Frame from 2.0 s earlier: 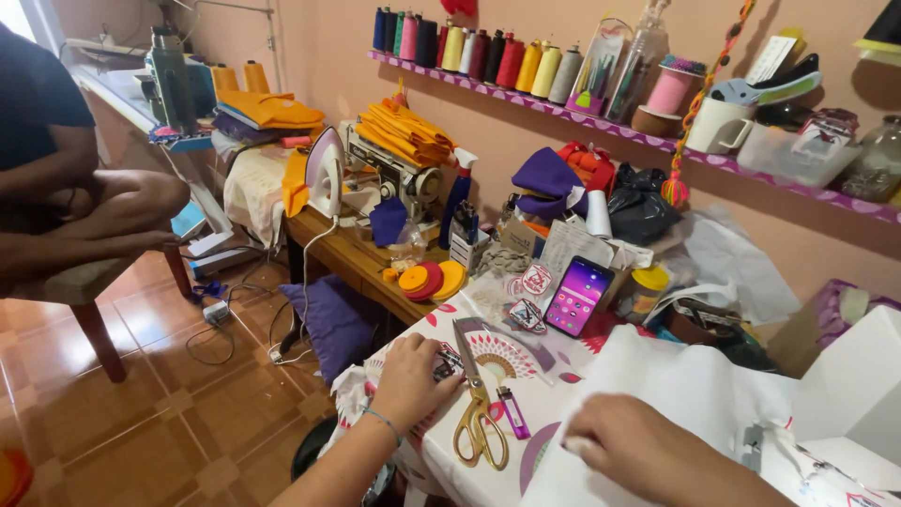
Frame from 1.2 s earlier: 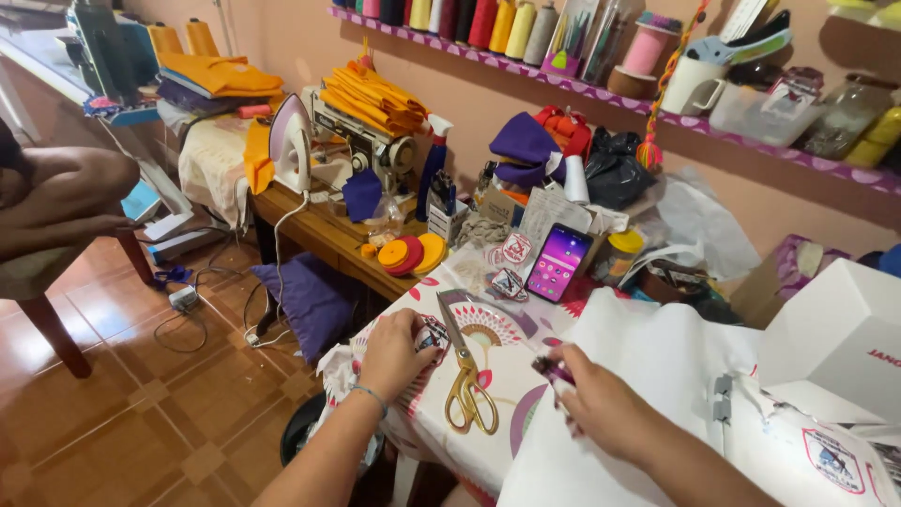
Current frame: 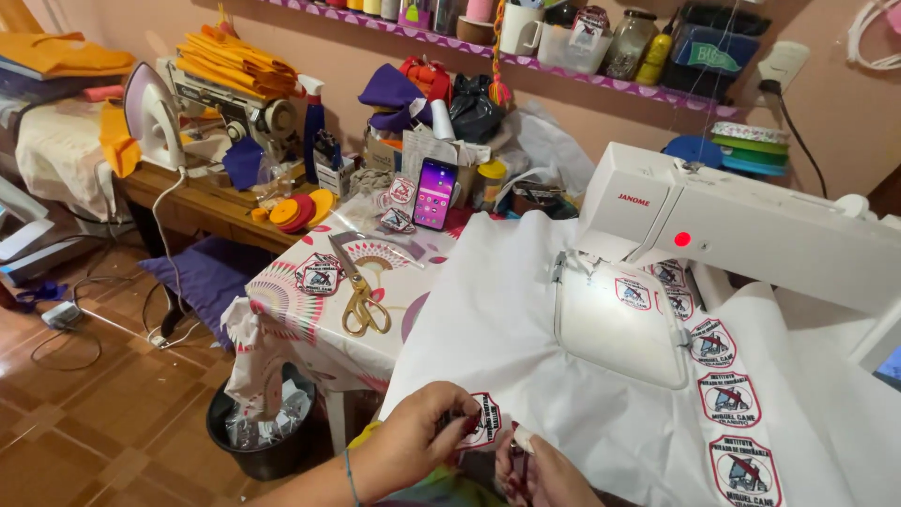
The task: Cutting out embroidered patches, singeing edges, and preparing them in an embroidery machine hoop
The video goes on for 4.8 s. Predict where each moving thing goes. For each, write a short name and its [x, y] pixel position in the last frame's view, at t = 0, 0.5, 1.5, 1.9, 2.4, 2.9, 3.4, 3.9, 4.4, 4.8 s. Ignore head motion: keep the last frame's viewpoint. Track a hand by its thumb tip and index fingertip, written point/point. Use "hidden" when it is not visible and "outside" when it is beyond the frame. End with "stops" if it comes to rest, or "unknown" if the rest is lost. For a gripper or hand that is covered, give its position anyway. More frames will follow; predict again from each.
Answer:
purple lighter: [520, 469] [515, 484] [507, 482] [506, 485] [511, 484] [508, 489] [504, 487] [506, 487] [505, 483] [500, 491]
left hand: [461, 425]/[471, 413] [459, 440]/[477, 395] [464, 443]/[471, 416] [465, 447]/[493, 419] [463, 440]/[488, 407] [475, 445]/[492, 398] [478, 452]/[498, 404] [471, 451]/[495, 404] [466, 447]/[489, 402] [475, 442]/[481, 389]
right hand: [520, 428]/[504, 459] [508, 437]/[485, 448] [504, 446]/[473, 427] [499, 447]/[493, 475] [504, 437]/[485, 448] [500, 451]/[492, 477] [498, 442]/[490, 483] [500, 442]/[489, 469] [505, 435]/[477, 439] [500, 445]/[471, 446]

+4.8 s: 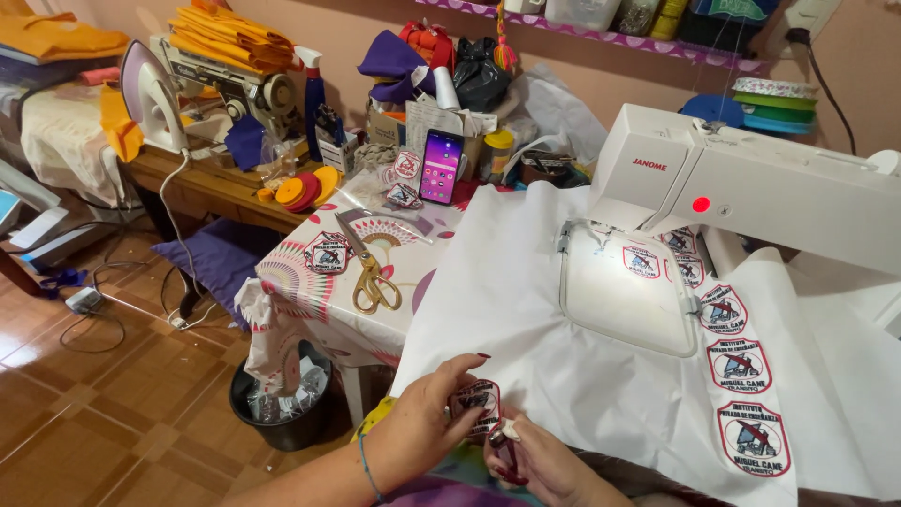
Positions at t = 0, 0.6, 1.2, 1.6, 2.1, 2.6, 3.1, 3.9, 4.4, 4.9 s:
purple lighter: [507, 458] [505, 456] [509, 454] [510, 452] [517, 439] [519, 453] [516, 454] stops
embroidered shield patch: [474, 406] [476, 413] [475, 413] [474, 413] [460, 410] [463, 418] [466, 392] [492, 396] [495, 401] [494, 405]
left hand: [480, 412]/[485, 361] [491, 410]/[490, 352] [488, 413]/[486, 348] [489, 413]/[485, 348] [459, 400]/[454, 393] [466, 442]/[487, 397] [469, 420]/[459, 394] [464, 422]/[500, 394] [468, 428]/[505, 400] [468, 433]/[504, 404]
right hand: [506, 414]/[478, 416] [502, 415]/[477, 417] [514, 410]/[483, 411] [510, 408]/[484, 411] [525, 394]/[504, 424] [513, 417]/[505, 436] [512, 416]/[504, 442] [506, 414]/[502, 444] [504, 429]/[511, 464] [501, 419]/[508, 460]

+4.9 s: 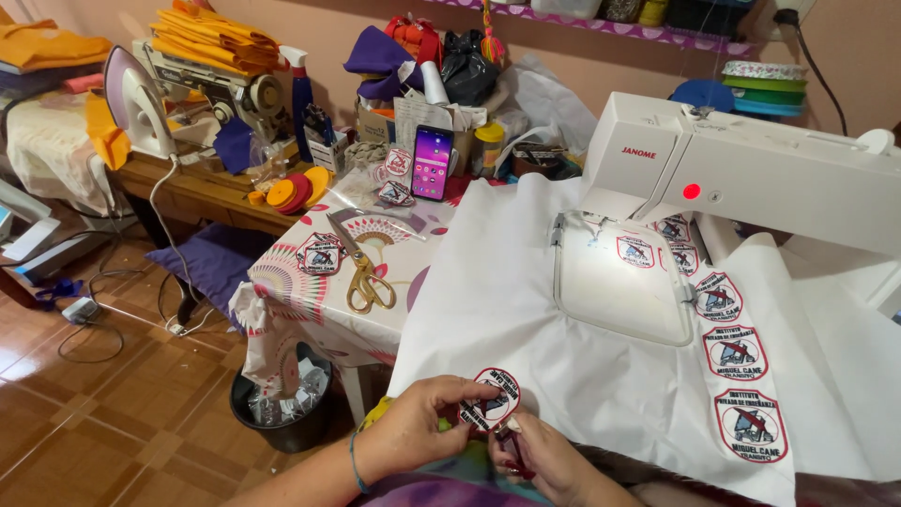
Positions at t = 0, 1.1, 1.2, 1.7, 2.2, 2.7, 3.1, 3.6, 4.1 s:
purple lighter: [511, 452] [521, 436] [522, 433] [540, 417] [520, 438] [508, 444] [511, 437] stops
left hand: [464, 427]/[499, 397] [457, 426]/[493, 401] [455, 425]/[491, 401] [477, 419]/[476, 370] [466, 385]/[470, 372] [469, 391]/[474, 370] [464, 392]/[474, 371] stops
right hand: [497, 412]/[506, 452] [519, 395]/[501, 411] [521, 391]/[506, 412] [515, 404]/[523, 399] [531, 385]/[520, 447] [502, 398]/[500, 443] [509, 395]/[492, 414] [514, 391]/[494, 406] [515, 393]/[493, 407]

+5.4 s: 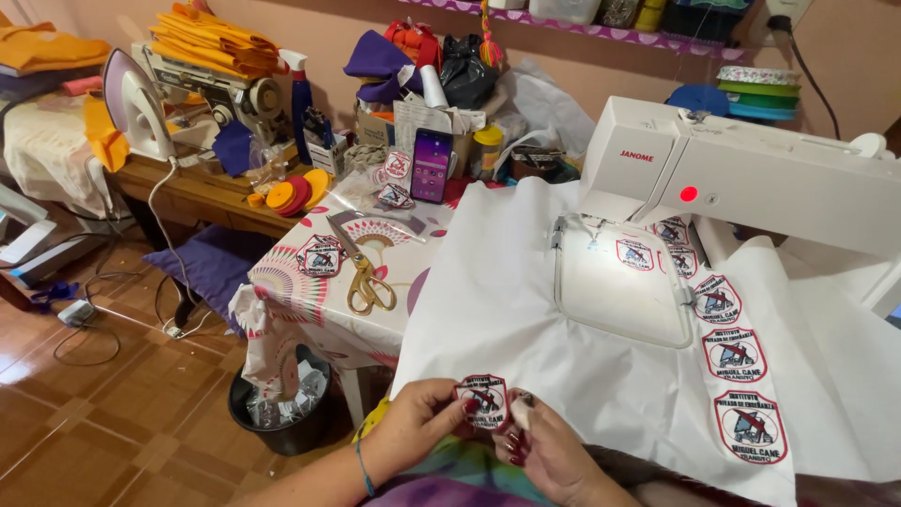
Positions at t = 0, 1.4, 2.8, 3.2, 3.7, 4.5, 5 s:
purple lighter: [524, 425] [508, 447] [516, 446] [503, 439] [526, 463] [515, 430] [518, 446]
embroidered shield patch: [483, 403] [487, 403] [454, 370] [527, 379] [538, 415] [484, 337] [477, 380]
left hand: [473, 403]/[468, 421] [470, 399]/[467, 402] [431, 378]/[447, 377] [508, 467]/[524, 397] [533, 458]/[531, 436] [482, 355]/[494, 353] [469, 390]/[467, 384]
right hand: [516, 398]/[505, 403] [501, 402]/[485, 421] [532, 421]/[501, 435] [508, 420]/[484, 414] [513, 449]/[507, 429] [520, 398]/[491, 422] [506, 415]/[500, 437]

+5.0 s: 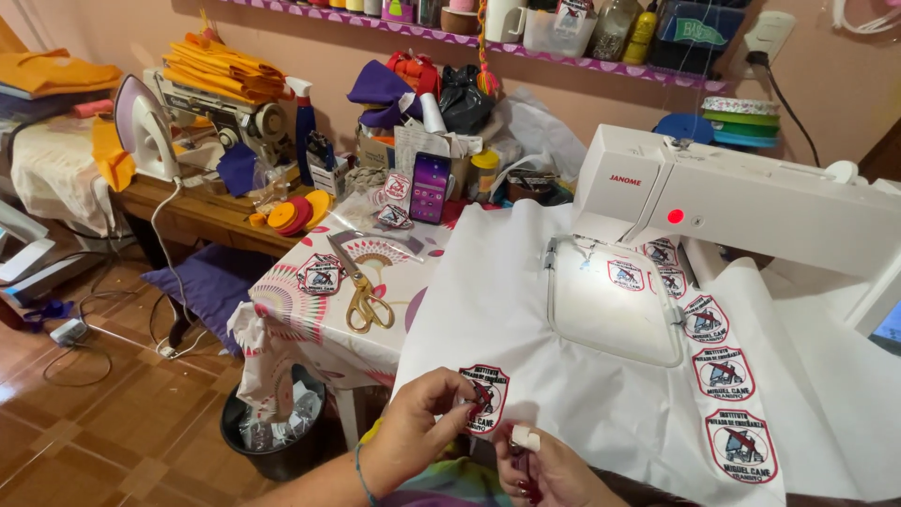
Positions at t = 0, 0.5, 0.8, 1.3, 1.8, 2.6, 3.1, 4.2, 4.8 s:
embroidered shield patch: [480, 399] [492, 405] [495, 405] [493, 411] [490, 415] [477, 411] [482, 418] [483, 423] [488, 425]
left hand: [472, 409]/[470, 403] [476, 411]/[494, 395] [471, 421]/[502, 394] [465, 431]/[501, 396] [458, 433]/[503, 393] [473, 427]/[494, 397] [472, 435]/[504, 397] stops
right hand: [509, 435]/[502, 457] [509, 436]/[497, 448] [506, 438]/[501, 458] [503, 433]/[491, 469] [507, 432]/[490, 448] [513, 416]/[508, 447] [508, 427]/[505, 465] stops

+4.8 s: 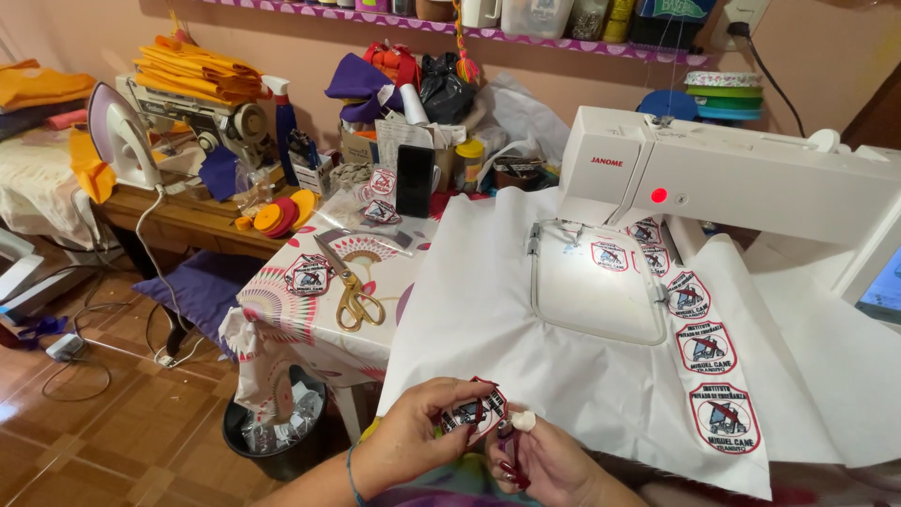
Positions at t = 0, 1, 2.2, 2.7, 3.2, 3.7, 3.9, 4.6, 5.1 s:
purple lighter: [510, 449] [531, 447] [529, 426] [520, 436] [530, 444] [501, 442] [497, 434] [485, 429] [485, 429]
embroidered shield patch: [476, 413] [466, 395] [471, 377] [483, 410] [476, 415] [471, 387] [470, 377] [478, 380] [481, 384]
left hand: [462, 429]/[492, 390] [465, 410]/[477, 364] [461, 407]/[476, 365] [477, 418]/[464, 388] [467, 408]/[460, 412] [459, 390]/[466, 386] [457, 383]/[459, 387] [465, 387]/[468, 387] [468, 389]/[470, 387]
right hand: [501, 417]/[493, 430] [509, 448]/[493, 390] [512, 416]/[499, 411] [488, 438]/[487, 429] [495, 443]/[497, 425] [497, 398]/[482, 434] [489, 399]/[482, 420] [478, 393]/[476, 418] [482, 394]/[481, 421]

